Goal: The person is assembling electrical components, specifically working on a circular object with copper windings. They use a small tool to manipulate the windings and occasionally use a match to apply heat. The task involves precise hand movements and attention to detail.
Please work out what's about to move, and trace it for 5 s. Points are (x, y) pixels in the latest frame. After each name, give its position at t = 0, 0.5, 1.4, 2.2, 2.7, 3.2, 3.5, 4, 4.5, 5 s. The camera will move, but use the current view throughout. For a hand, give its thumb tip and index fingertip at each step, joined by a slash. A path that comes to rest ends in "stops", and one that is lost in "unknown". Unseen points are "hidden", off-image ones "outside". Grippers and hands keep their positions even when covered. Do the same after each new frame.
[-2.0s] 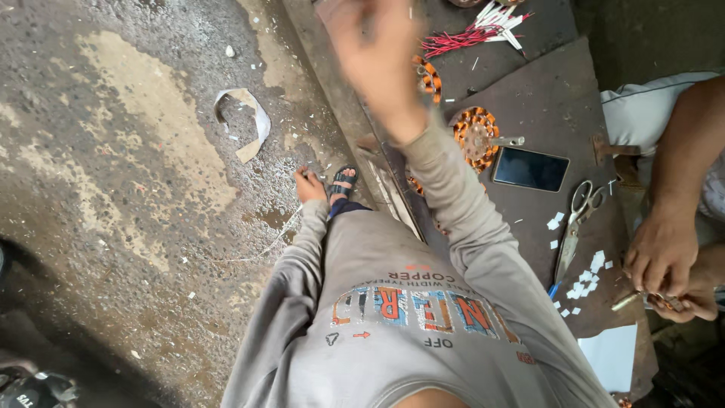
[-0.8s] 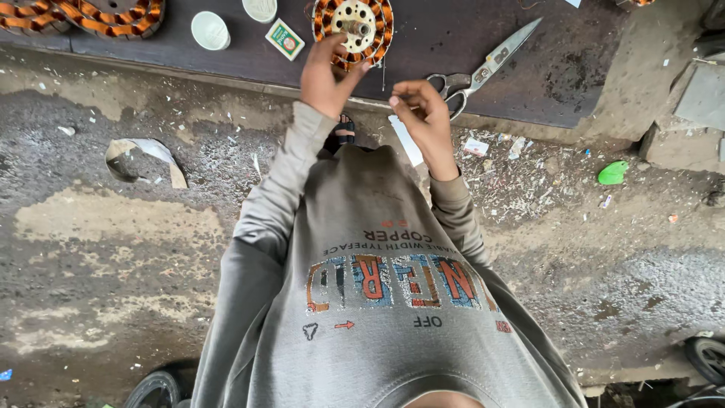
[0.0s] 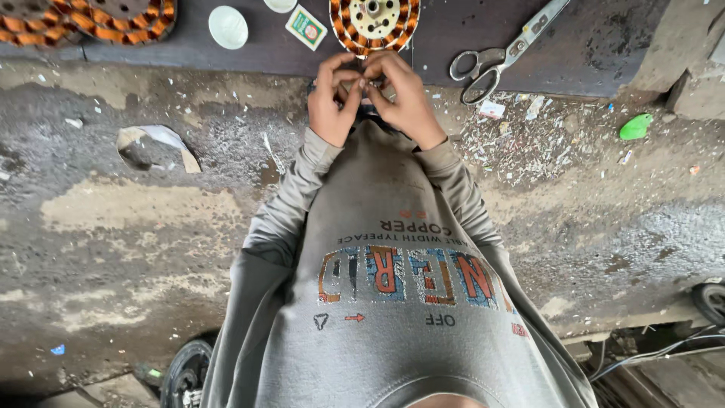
round stator with copper windings: (374, 16) (374, 16) (374, 16) (357, 4) (351, 14) (351, 14) (350, 20) (347, 20) (363, 7) (352, 8)
left hand: (357, 87)/(350, 62) (352, 80)/(352, 66) (160, 152)/(157, 139) (353, 31)/(353, 25) (182, 52)/(185, 33) (311, 79)/(301, 48) (333, 72)/(327, 35) (321, 66)/(325, 51) (372, 34)/(367, 25) (355, 28)/(346, 26)
right hand: (367, 92)/(371, 78) (372, 95)/(373, 80) (556, 71)/(564, 60) (371, 15)/outside (494, 30)/(520, 14) (377, 61)/(369, 39) (376, 49)/(380, 40) (406, 108)/(413, 113) (468, 99)/(458, 108) (551, 107)/(542, 114)

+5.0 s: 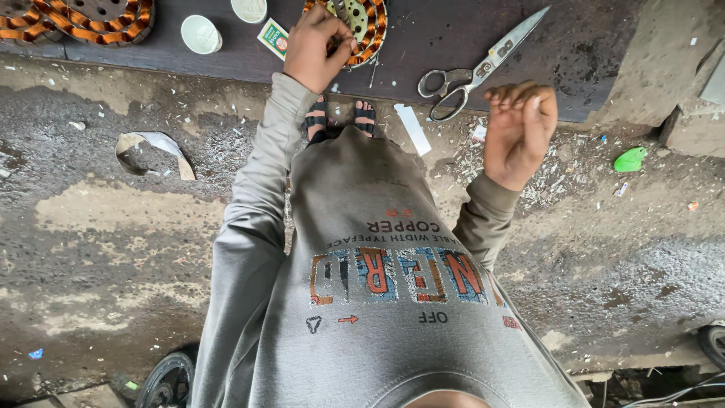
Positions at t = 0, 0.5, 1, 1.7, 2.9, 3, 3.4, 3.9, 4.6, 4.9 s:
round stator with copper windings: (349, 25) (349, 30) (348, 32) (351, 29) (317, 22) (318, 23) (332, 31) (320, 20) stops
thin copper wire: hidden hidden hidden hidden (367, 70) (369, 68) (405, 80) (419, 94) (349, 97) (362, 119)
left hand: (352, 43)/(344, 41) (349, 48)/(344, 45) (350, 58)/(345, 52) (357, 65)/(352, 55) (347, 64)/(345, 55) (345, 66)/(348, 55) (347, 76)/(354, 60) (327, 92)/(332, 81) (321, 108)/(317, 92) (351, 105)/(355, 104)
right hand: (533, 101)/(525, 108) (597, 121)/(583, 125) (561, 105)/(558, 118) (370, 55)/(372, 50) (387, 80)/(389, 81) (395, 81)/(397, 84) (460, 88)/(459, 90) (511, 98)/(516, 95) (365, 102)/(369, 97) (372, 120)/(374, 119)

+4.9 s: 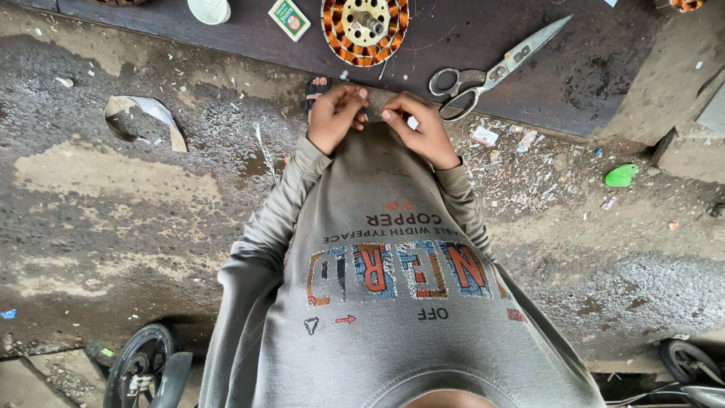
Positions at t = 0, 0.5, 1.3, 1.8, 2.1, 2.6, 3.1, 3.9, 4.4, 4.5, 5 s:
thin copper wire: (375, 111) (392, 100) (377, 104) (385, 93) (379, 91) (394, 79) (395, 92) (391, 84) (366, 76) (368, 76) (387, 88)
left hand: (365, 94)/(369, 93) (381, 107)/(382, 114) (373, 84)/(374, 81) (380, 105)/(382, 109) (381, 107)/(379, 103) (382, 77)/(393, 65) (376, 89)/(387, 74) (371, 99)/(384, 84) (376, 116)/(385, 113) (379, 118)/(386, 115) (368, 85)/(386, 70)
right hand: (385, 114)/(388, 113) (400, 97)/(394, 98) (382, 121)/(381, 126) (392, 79)/(386, 73) (378, 63)/(370, 65) (398, 87)/(397, 94) (401, 104)/(399, 107) (399, 85)/(393, 83) (375, 78)/(365, 82) (374, 81)/(364, 87) (386, 100)/(385, 110)

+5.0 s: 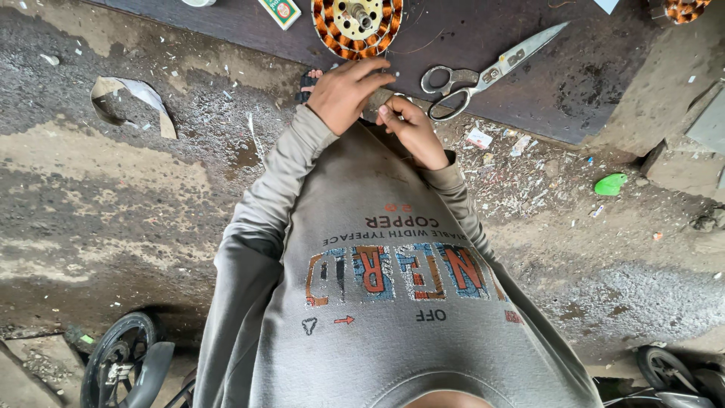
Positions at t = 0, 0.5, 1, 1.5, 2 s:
thin copper wire: (385, 96) (400, 98) (395, 74) (389, 89) (424, 94)
left hand: (366, 93)/(386, 79) (378, 89)/(383, 81) (379, 94)/(381, 86) (371, 94)/(374, 89) (373, 101)/(386, 88)
right hand: (383, 108)/(382, 118) (419, 110)/(415, 125) (406, 78)/(413, 67) (403, 90)/(416, 110) (459, 103)/(462, 108)

